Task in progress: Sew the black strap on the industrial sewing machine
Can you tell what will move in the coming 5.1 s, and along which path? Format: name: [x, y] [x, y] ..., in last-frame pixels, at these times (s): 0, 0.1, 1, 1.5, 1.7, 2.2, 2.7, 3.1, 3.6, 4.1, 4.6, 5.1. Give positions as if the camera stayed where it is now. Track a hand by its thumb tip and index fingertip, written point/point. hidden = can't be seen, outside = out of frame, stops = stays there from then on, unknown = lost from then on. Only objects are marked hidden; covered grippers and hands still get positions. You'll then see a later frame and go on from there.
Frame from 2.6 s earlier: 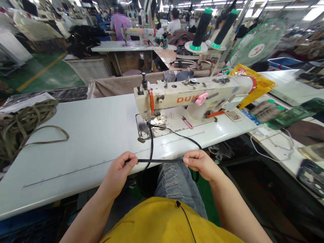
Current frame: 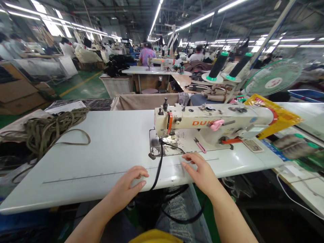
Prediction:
black strap: [160, 165] [161, 163] [147, 170] [148, 178] [147, 178] [146, 179] [146, 178] [147, 178] [147, 178] [147, 180] [143, 175] [142, 165]
left hand: [143, 181]/[148, 178] [143, 181]/[147, 179] [147, 180]/[153, 186] [146, 203]/[149, 209] [145, 203]/[148, 209] [144, 202]/[146, 209] [144, 201]/[146, 208] [145, 202]/[148, 208] [146, 202]/[148, 208] [145, 197]/[149, 201] [141, 186]/[144, 176] [144, 167]/[143, 159]
right hand: [183, 162]/[182, 158] [181, 156]/[183, 150] [164, 180]/[164, 186] [177, 145]/[170, 149] [177, 139]/[171, 141] [183, 143]/[177, 139] [179, 147]/[173, 141] [182, 146]/[175, 141] [180, 146]/[175, 141] [178, 147]/[174, 141] [183, 151]/[183, 153] [206, 145]/[209, 155]

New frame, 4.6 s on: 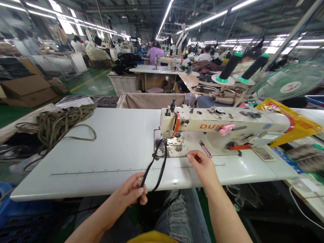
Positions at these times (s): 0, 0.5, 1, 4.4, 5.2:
black strap: [145, 175] [145, 165] [145, 165] [127, 150] [135, 156]
left hand: [144, 187]/[147, 177] [147, 167]/[147, 159] [146, 167]/[145, 160] [123, 148]/[123, 151] [136, 151]/[137, 154]
right hand: [188, 154]/[188, 157] [214, 151]/[216, 160] [238, 141]/[238, 143] [277, 122]/[273, 128] [150, 155]/[146, 154]

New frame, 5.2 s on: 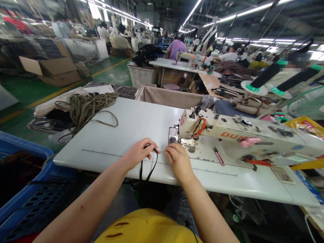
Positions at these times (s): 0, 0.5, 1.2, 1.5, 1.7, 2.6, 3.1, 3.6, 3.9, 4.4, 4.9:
black strap: [154, 150] [160, 154] [163, 170] [163, 172] [162, 176] [155, 166] hidden hidden hidden [154, 163] [138, 149]
left hand: [156, 146]/[156, 148] [162, 149]/[157, 152] [171, 168]/[169, 170] [168, 164]/[172, 161] [171, 164]/[170, 166] [161, 156]/[161, 160] [169, 156]/[169, 159] [165, 160]/[163, 161] [163, 159]/[161, 161] [160, 159]/[157, 160] [151, 145]/[145, 146]
right hand: [167, 152]/[163, 150] [164, 159]/[164, 162] [169, 165]/[169, 170] [174, 164]/[172, 167] [176, 163]/[175, 167] [179, 161]/[177, 165] [180, 147]/[178, 151] [182, 154]/[184, 158] [181, 155]/[183, 160] [182, 159]/[184, 162] [195, 158]/[196, 163]

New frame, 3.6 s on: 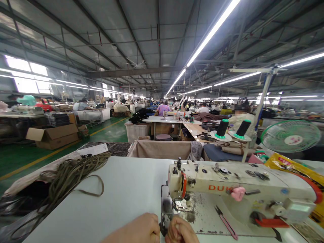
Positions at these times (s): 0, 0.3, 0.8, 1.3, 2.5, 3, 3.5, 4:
black strap: hidden hidden outside [120, 230] outside outside outside outside
left hand: outside outside outside [137, 219]/[130, 222] outside outside outside outside
right hand: [175, 225]/[178, 234] [174, 228]/[178, 238] [174, 235]/[178, 242] [190, 230]/[193, 240] outside outside outside outside

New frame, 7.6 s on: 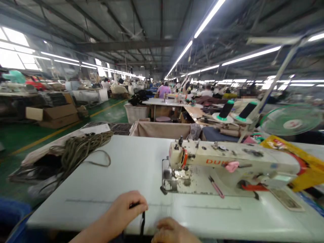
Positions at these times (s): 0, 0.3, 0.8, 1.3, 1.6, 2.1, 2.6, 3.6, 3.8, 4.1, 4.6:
black strap: [143, 216] [148, 217] [159, 224] [165, 227] [165, 230] [164, 230] [166, 233] [161, 229] [160, 229] [159, 229] [164, 228]
left hand: [144, 203]/[143, 209] [155, 210]/[156, 210] [148, 221]/[150, 222] [152, 221]/[150, 232] [151, 222]/[150, 233] [151, 225]/[150, 235] [162, 230]/[158, 236] [162, 235]/[163, 237] [162, 234]/[163, 235] stops

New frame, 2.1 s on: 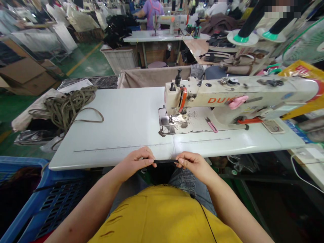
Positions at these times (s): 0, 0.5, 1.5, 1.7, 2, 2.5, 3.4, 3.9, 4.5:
black strap: [165, 161] [167, 163] [162, 161] [162, 161] [161, 161] [165, 160] [166, 159] [161, 155] [154, 156]
left hand: [153, 160]/[154, 165] [163, 162]/[161, 165] [163, 165]/[164, 165] [164, 164]/[165, 164] [164, 164]/[165, 164] [165, 163]/[166, 164] [165, 170]/[166, 157] [164, 166]/[166, 157] [155, 158]/[157, 164]
right hand: [177, 158]/[177, 163] [173, 162]/[170, 162] [171, 161]/[168, 161] [170, 162]/[166, 162] [170, 161]/[168, 164] [175, 158]/[173, 159] [172, 149]/[173, 152] [166, 148]/[168, 150] [166, 163]/[166, 169]

